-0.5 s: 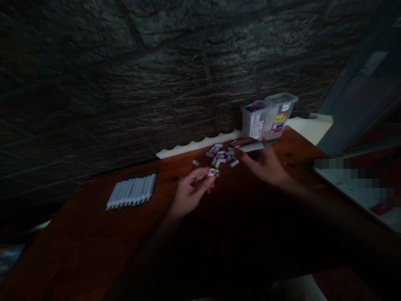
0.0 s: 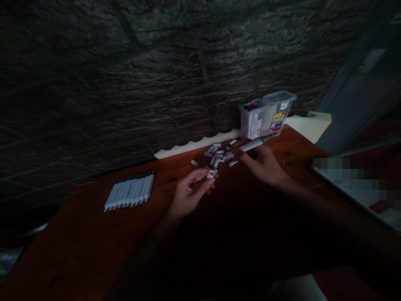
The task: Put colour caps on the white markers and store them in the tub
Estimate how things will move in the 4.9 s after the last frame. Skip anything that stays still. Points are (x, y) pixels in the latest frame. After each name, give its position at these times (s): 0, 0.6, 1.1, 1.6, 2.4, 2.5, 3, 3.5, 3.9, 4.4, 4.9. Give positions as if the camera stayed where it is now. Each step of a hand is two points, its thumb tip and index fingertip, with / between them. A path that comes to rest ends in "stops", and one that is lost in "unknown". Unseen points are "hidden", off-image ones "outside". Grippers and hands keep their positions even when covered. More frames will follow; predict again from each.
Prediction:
white dual-tip marker: (253, 145) (252, 144) (253, 144) (253, 143) (259, 135) (262, 131) (233, 176) stops
white marker cap with blue end: (211, 174) (211, 176) (211, 175) (210, 173) (203, 168) (202, 167) (199, 167) (198, 167) (199, 167) (203, 169) (210, 171)
left hand: (214, 181)/(214, 173) (216, 184)/(212, 176) (215, 182)/(211, 174) (213, 181)/(211, 173) (208, 173)/(205, 167) (207, 172)/(204, 167) (205, 171)/(201, 167) (203, 171)/(199, 165) (204, 172)/(200, 166) (209, 175)/(204, 167) (214, 178)/(209, 170)
right hand: (233, 151)/(232, 151) (232, 151)/(233, 157) (234, 148)/(233, 151) (232, 149)/(238, 159) (242, 139)/(242, 147) (243, 140)/(242, 146) (231, 176)/(225, 172) (233, 145)/(229, 145) (224, 153)/(221, 151) (227, 162)/(223, 159) (224, 169)/(220, 167)

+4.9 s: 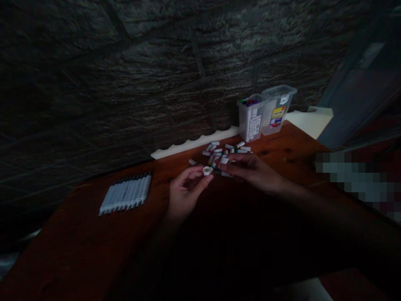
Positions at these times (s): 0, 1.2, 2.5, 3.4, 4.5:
white marker cap with blue end: (207, 171) (212, 175) (202, 169) (201, 168) (212, 180)
white marker cap with blue end: (224, 161) (218, 168) (227, 154) hidden hidden
left hand: (211, 178)/(205, 170) (216, 184)/(212, 174) (206, 176)/(201, 157) (202, 173)/(204, 164) (213, 183)/(218, 174)
right hand: (221, 169)/(217, 166) (222, 166)/(221, 167) (230, 156)/(230, 153) (233, 177)/(227, 178) (230, 176)/(217, 175)

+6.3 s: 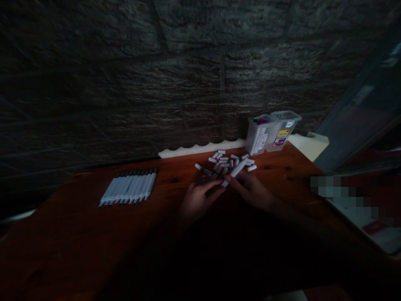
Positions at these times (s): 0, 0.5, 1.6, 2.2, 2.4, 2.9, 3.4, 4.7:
white dual-tip marker: (237, 170) (218, 167) (221, 169) (223, 167) (228, 176) (237, 192) (238, 194) (204, 165)
white marker cap with blue end: (226, 183) (216, 178) (205, 182) (203, 182) (208, 186) (217, 197) hidden (195, 175)
white marker cap with blue end: hidden hidden (246, 146) (240, 156) (247, 157) (254, 188) (253, 191) hidden
left hand: (223, 190)/(226, 182) (217, 183)/(220, 183) (216, 177)/(219, 178) (214, 178)/(218, 178) (219, 186)/(220, 184) (230, 195)/(227, 200) (231, 198)/(226, 204) (203, 172)/(202, 169)
right hand: (229, 176)/(225, 180) (233, 163)/(228, 161) (249, 149)/(249, 144) (244, 157)/(239, 152) (241, 167)/(238, 170) (253, 142)/(246, 163) (249, 144)/(249, 169) (216, 197)/(208, 183)

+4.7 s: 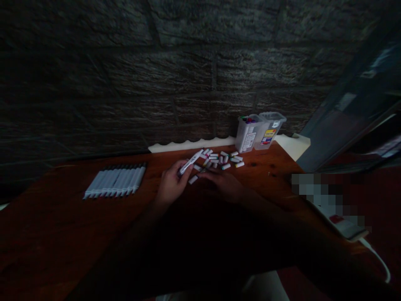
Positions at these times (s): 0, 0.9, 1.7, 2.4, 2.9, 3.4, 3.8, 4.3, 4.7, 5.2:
white dual-tip marker: (192, 161) (192, 159) (203, 161) (202, 171) (216, 185) (216, 188) (217, 185) (199, 178) (197, 174) (195, 171)
white marker cap with blue end: (184, 170) (185, 168) (186, 172) (188, 176) (199, 189) (198, 191) (200, 187) (184, 174) (181, 169) (176, 167)
white marker cap with blue end: hidden (202, 174) (225, 153) (219, 165) (231, 183) (230, 187) (232, 182) (227, 180) (223, 179) (219, 177)
left hand: (191, 167)/(191, 165) (193, 170)/(190, 167) (196, 170)/(195, 169) (199, 177)/(200, 172) (212, 187)/(215, 185) (213, 190)/(215, 187) (213, 186)/(214, 180) (197, 170)/(196, 165) (195, 168)/(192, 163) (189, 163)/(187, 160)
right hand: (203, 191)/(197, 178) (202, 182)/(200, 173) (222, 153)/(220, 153) (218, 164)/(216, 169) (232, 145)/(231, 163) (228, 150)/(228, 171) (233, 144)/(231, 165) (206, 174)/(209, 179) (222, 189)/(226, 187) (220, 180)/(218, 182)

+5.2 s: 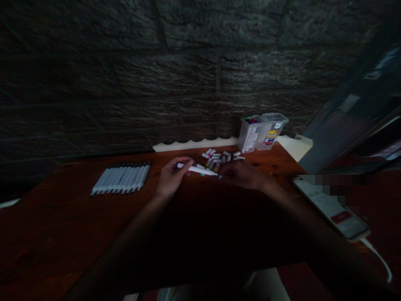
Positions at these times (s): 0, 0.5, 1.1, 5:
white dual-tip marker: (199, 170) (201, 172) (221, 152) hidden
white marker cap with blue end: (180, 166) (183, 167) (219, 135) hidden
left hand: (192, 162)/(191, 159) (198, 165)/(196, 161) (154, 150)/(174, 153) (180, 158)/(190, 163)
right hand: (222, 179)/(221, 181) (214, 181)/(209, 176) (220, 163)/(218, 161) (254, 121)/(256, 123)

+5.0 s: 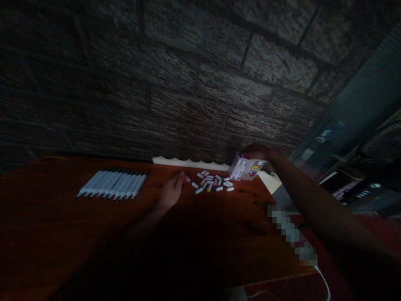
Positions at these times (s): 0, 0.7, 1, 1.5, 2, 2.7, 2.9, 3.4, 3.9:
white dual-tip marker: (140, 185) (140, 185) (140, 185) (140, 185) (140, 185) hidden hidden hidden (186, 182)
left hand: (183, 174)/(188, 180) (184, 175)/(188, 182) (183, 175)/(186, 181) (187, 178)/(188, 181) (188, 182)/(186, 181) (165, 180)/(160, 180) (167, 182)/(164, 181) (160, 181)/(154, 182) (187, 180)/(188, 175)
right hand: (244, 156)/(246, 158) (231, 170)/(229, 173) (240, 177)/(240, 178) (229, 182)/(226, 184) (223, 188)/(219, 188) stops

